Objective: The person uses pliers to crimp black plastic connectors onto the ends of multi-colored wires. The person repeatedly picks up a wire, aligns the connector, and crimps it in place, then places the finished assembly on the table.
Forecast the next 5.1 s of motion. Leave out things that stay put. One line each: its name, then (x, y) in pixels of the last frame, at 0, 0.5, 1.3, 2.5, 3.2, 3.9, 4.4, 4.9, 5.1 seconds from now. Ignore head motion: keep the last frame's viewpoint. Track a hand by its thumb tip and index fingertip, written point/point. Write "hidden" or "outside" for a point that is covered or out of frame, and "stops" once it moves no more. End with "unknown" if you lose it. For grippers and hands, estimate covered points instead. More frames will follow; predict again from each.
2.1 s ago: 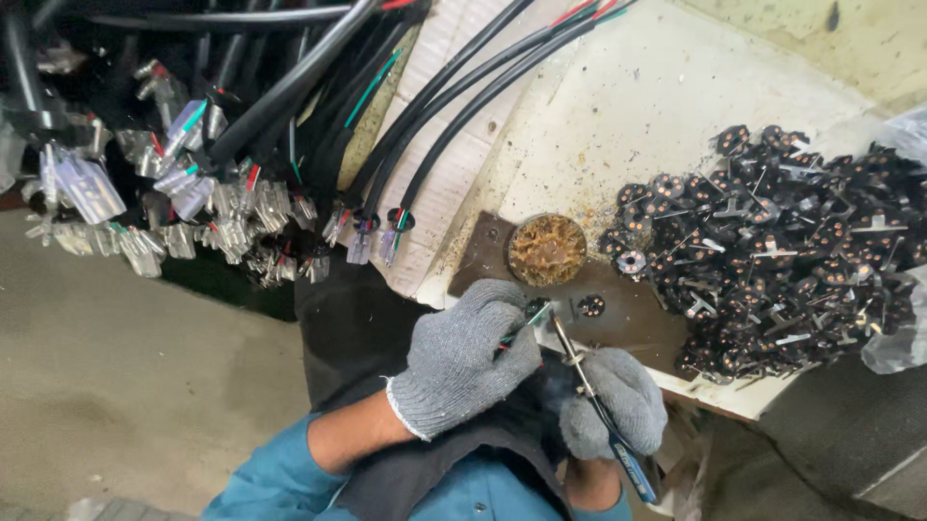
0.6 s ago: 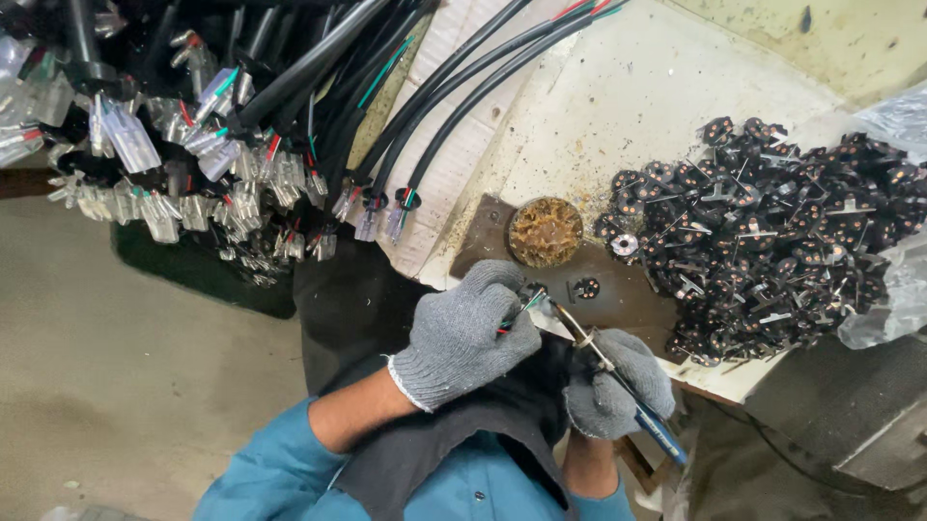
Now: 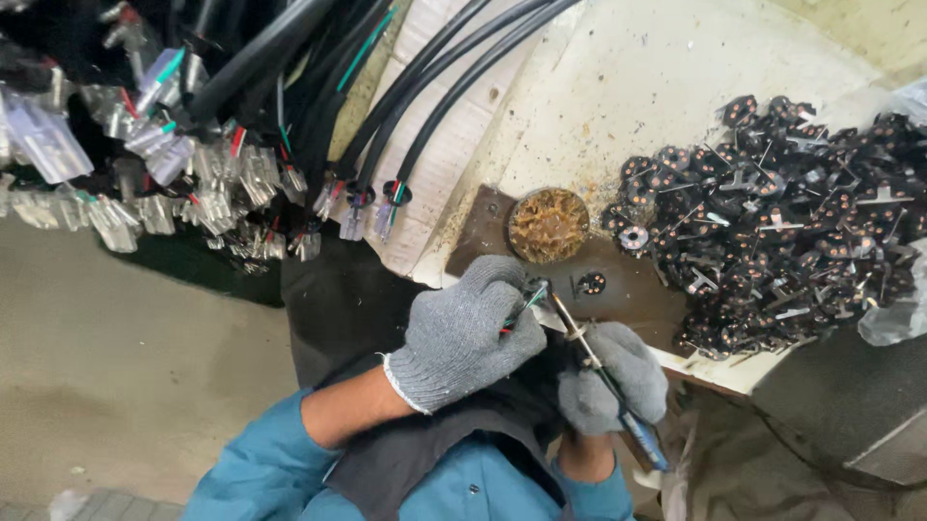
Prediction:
blue-handled soldering iron: (607, 382) (586, 379) (587, 361) (618, 367) (663, 365) (620, 365) (649, 366) (605, 363) (564, 327)
left hand: (539, 323)/(517, 304) (541, 317)/(514, 296) (523, 308)/(497, 295) (541, 308)/(517, 294) (539, 299)/(519, 293) (539, 302)/(522, 293) (543, 315)/(522, 300) (540, 315)/(523, 301) (535, 314)/(520, 300)
right hand: (588, 361)/(592, 333) (580, 353)/(582, 327) (578, 342)/(574, 319) (603, 353)/(603, 326) (643, 330)/(654, 301) (641, 341)/(634, 320) (663, 361)/(620, 323) (636, 346)/(603, 317) (586, 322)/(580, 304)

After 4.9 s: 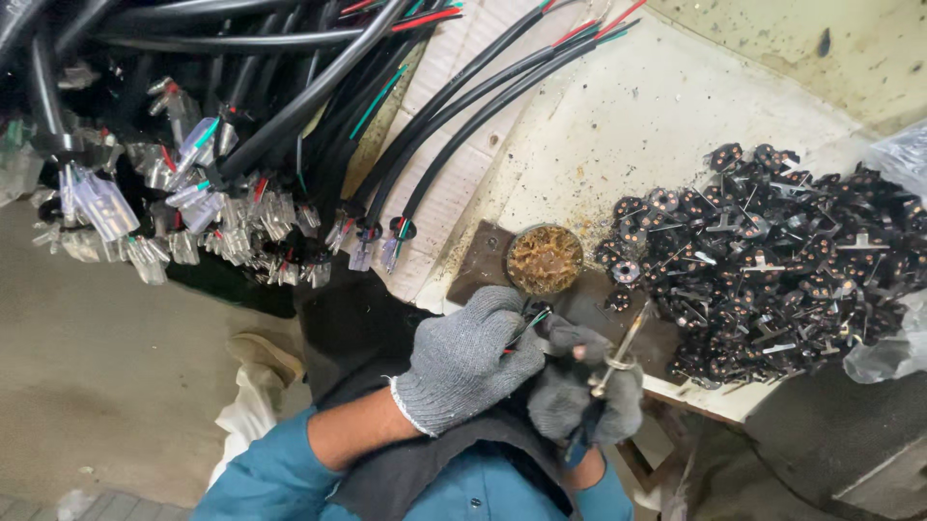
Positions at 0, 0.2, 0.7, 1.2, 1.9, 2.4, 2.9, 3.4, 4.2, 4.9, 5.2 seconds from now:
blue-handled soldering iron: (600, 388) (561, 352) (634, 388) (604, 393) (610, 372) (620, 344) (565, 348) (576, 340) (568, 349) (575, 408) (566, 404)
black cable with colored wires: (513, 342) (507, 346) (508, 329) (504, 335) (519, 369) (472, 311) (471, 340) (478, 320) (489, 325) (501, 325) (502, 326)
round black connector: (539, 313) (539, 314) (540, 318) (538, 327) (541, 367) (508, 309) (521, 332) (526, 322) (515, 325) stops
left hand: (537, 341)/(521, 327) (532, 339)/(517, 326) (533, 325)/(517, 318) (518, 356)/(526, 329) (529, 389)/(525, 370) (505, 311)/(496, 303) (503, 334)/(497, 325) (499, 323)/(504, 310) (513, 329)/(499, 317) (516, 332)/(501, 321) (519, 331)/(503, 325)
right hand: (630, 372)/(599, 342) (581, 347)/(577, 330) (601, 405)/(646, 371) (584, 378)/(606, 367) (547, 364)/(605, 330) (567, 324)/(626, 320) (530, 332)/(545, 313) (503, 324)/(545, 306) (536, 317)/(550, 319) (556, 378)/(562, 361) (558, 382)/(559, 363)

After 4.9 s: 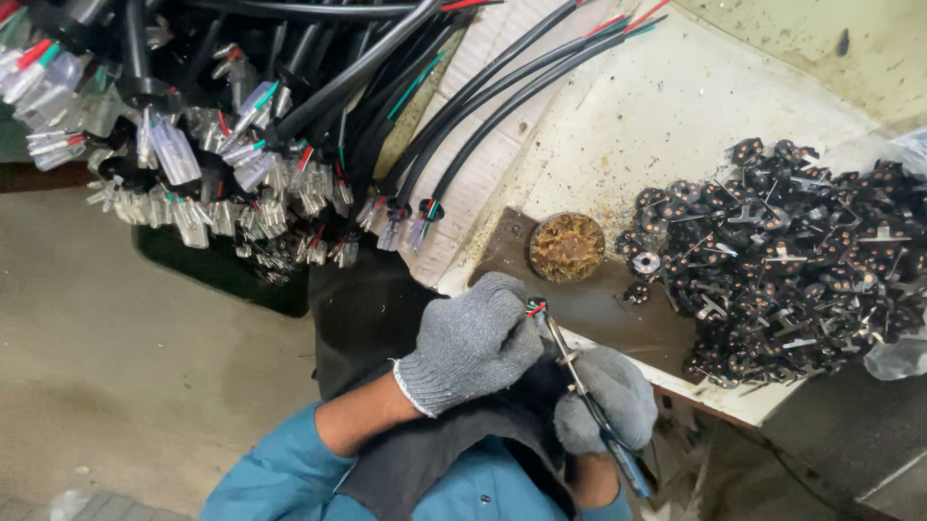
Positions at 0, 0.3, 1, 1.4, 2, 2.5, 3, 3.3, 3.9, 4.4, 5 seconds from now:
blue-handled soldering iron: (591, 407) (582, 401) (627, 385) (602, 388) (584, 392) (624, 381) (703, 401) (661, 350) (614, 339) (673, 335) (626, 332)
black cable with colored wires: (520, 318) (521, 319) (522, 320) (523, 322) (522, 317) (526, 311) (528, 307) (523, 305) (508, 292) (507, 297) (497, 296)
round black connector: (536, 307) (535, 307) (537, 305) (537, 307) (535, 303) (537, 303) (538, 299) (531, 296) (515, 281) (517, 288) (510, 288)
round black connector: (636, 292) (636, 292) (636, 292) (636, 292) (636, 292) (636, 292) (636, 292) (640, 293) (590, 301) stops
left hand: (535, 326)/(520, 313) (537, 324)/(523, 317) (539, 327)/(521, 313) (545, 330)/(523, 317) (536, 323)/(521, 312) (538, 322)/(523, 307) (539, 316)/(524, 307) (530, 309)/(514, 301) (519, 301)/(504, 286) (517, 305)/(501, 297) (506, 302)/(490, 293)
right hand: (571, 376)/(578, 360) (574, 378)/(575, 361) (613, 382)/(610, 346) (585, 378)/(589, 354) (576, 361)/(571, 346) (615, 365)/(607, 341) (643, 346)/(669, 337) (637, 312)/(650, 301) (583, 311)/(603, 303) (638, 291)/(653, 286) (605, 328)/(623, 292)

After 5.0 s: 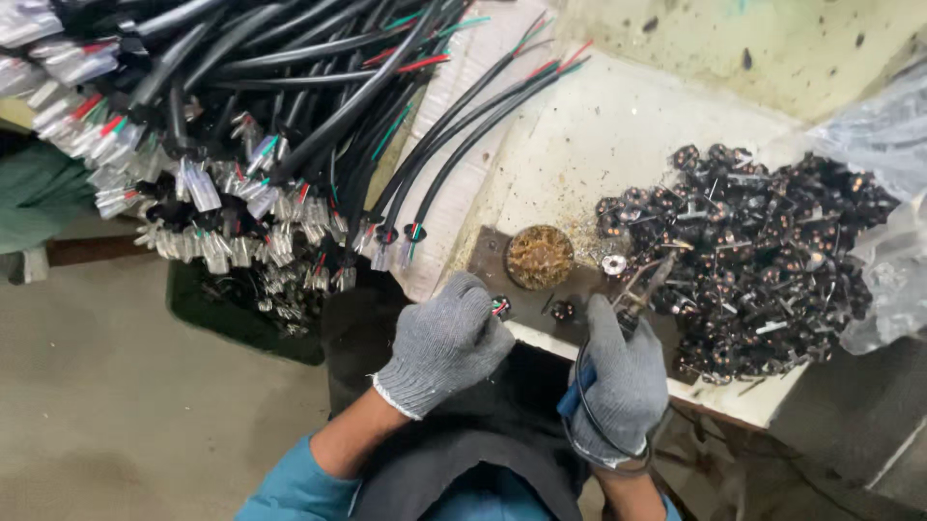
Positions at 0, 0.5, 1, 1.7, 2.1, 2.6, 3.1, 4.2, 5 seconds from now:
blue-handled soldering iron: (608, 336) (618, 344) (607, 345) (630, 377) (788, 418) (612, 365) (603, 361) (605, 416) (619, 404)
black cable with colored wires: (488, 316) (435, 356) hidden hidden hidden hidden hidden hidden hidden
black cable with colored wires: (442, 122) (442, 122) (441, 127) (440, 135) (496, 375) (523, 358) (492, 344) (505, 346) (514, 341)
left hand: (497, 321)/(481, 313) (447, 353)/(451, 332) unknown
right hand: (590, 335)/(600, 298) (588, 318)/(605, 307) (595, 317)/(617, 312) (590, 341)/(604, 330) (632, 358)/(653, 353) (564, 355)/(613, 340) (580, 328)/(593, 328) (592, 393)/(599, 379) (598, 386)/(598, 371)

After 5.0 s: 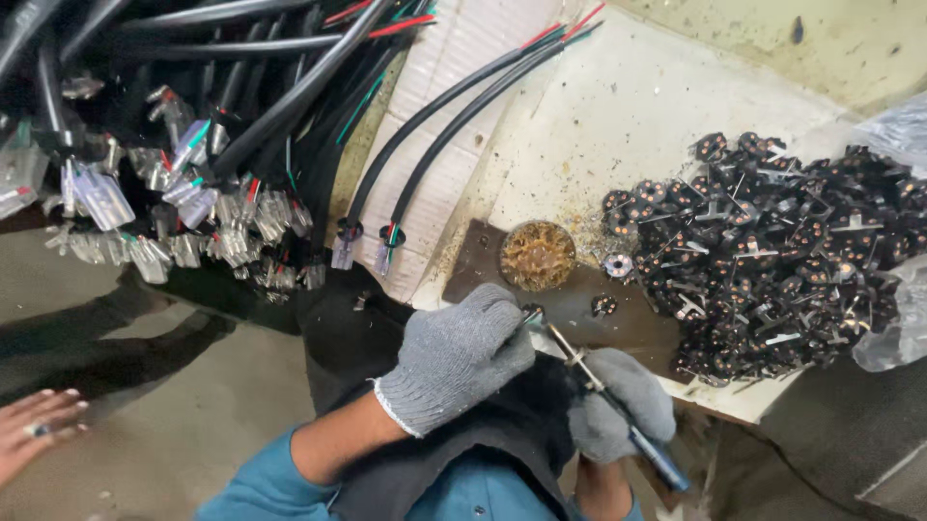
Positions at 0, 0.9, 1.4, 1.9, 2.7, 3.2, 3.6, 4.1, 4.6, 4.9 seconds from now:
blue-handled soldering iron: (611, 402) (581, 413) (604, 388) (701, 422) (643, 369) (631, 391) (657, 404) (597, 381) (657, 429) (574, 388)
black cable with colored wires: (504, 342) (506, 343) (502, 333) (505, 329) (492, 327) (504, 331) (504, 335) (504, 338) (498, 338) (502, 349)
round black connector: (532, 313) (532, 313) (532, 313) (532, 318) (516, 314) (526, 317) (525, 315) (527, 317) (526, 319) (522, 333)
round black connector: (603, 305) (603, 305) (603, 305) (603, 305) (616, 298) stops
left hand: (529, 340)/(510, 334) (536, 347)/(515, 336) (530, 334)/(508, 325) (530, 326)/(512, 322) (513, 326)/(494, 325) (520, 337)/(504, 331) (526, 348)/(505, 339) (523, 352)/(504, 341) (513, 356)/(510, 322) (509, 385)/(508, 358)
right hand: (590, 383)/(591, 366) (577, 386)/(582, 365) (586, 370)/(582, 349) (674, 372)/(694, 368) (622, 349)/(629, 328) (611, 355)/(636, 347) (656, 404)/(625, 366) (563, 356)/(561, 337) (602, 385)/(598, 372) (563, 376)/(583, 360)

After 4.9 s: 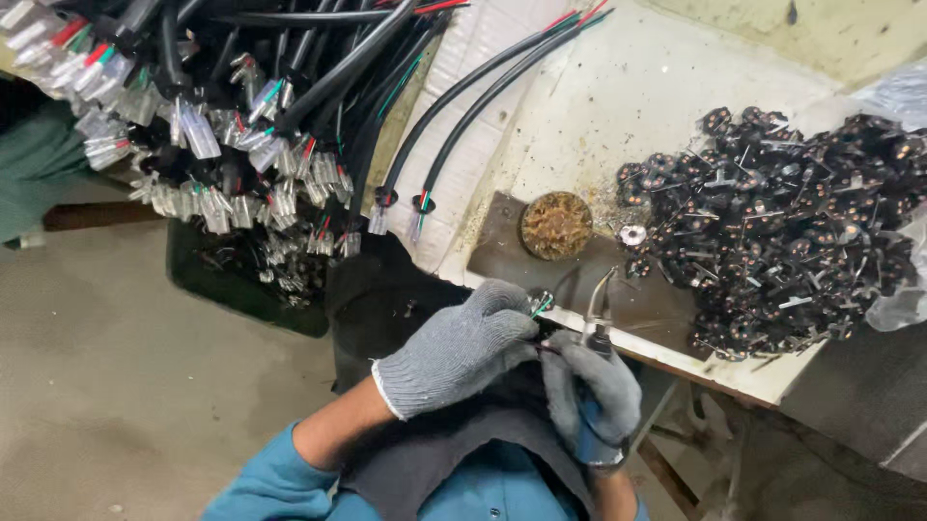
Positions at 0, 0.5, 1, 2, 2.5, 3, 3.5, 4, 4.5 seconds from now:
blue-handled soldering iron: (591, 369) (628, 358) (641, 331) (591, 320) (584, 322) (584, 326) (606, 383) (602, 383) (587, 384)
black cable with colored wires: (521, 329) (541, 351) (503, 260) (528, 300) stops
round black connector: (542, 301) (560, 327) (534, 268) (548, 287) (543, 283) stops
left hand: (529, 359)/(528, 332) (546, 373)/(542, 353) (518, 279)/(508, 277) (534, 311)/(535, 290) (533, 304)/(528, 291) (541, 307)/(521, 299) stops
right hand: (581, 358)/(599, 342) (565, 361)/(618, 331) (594, 307)/(642, 305) (560, 300)/(574, 291) (554, 304)/(568, 295) (556, 307)/(573, 296) (584, 359)/(592, 344) (585, 355)/(582, 345) (579, 360)/(579, 346)

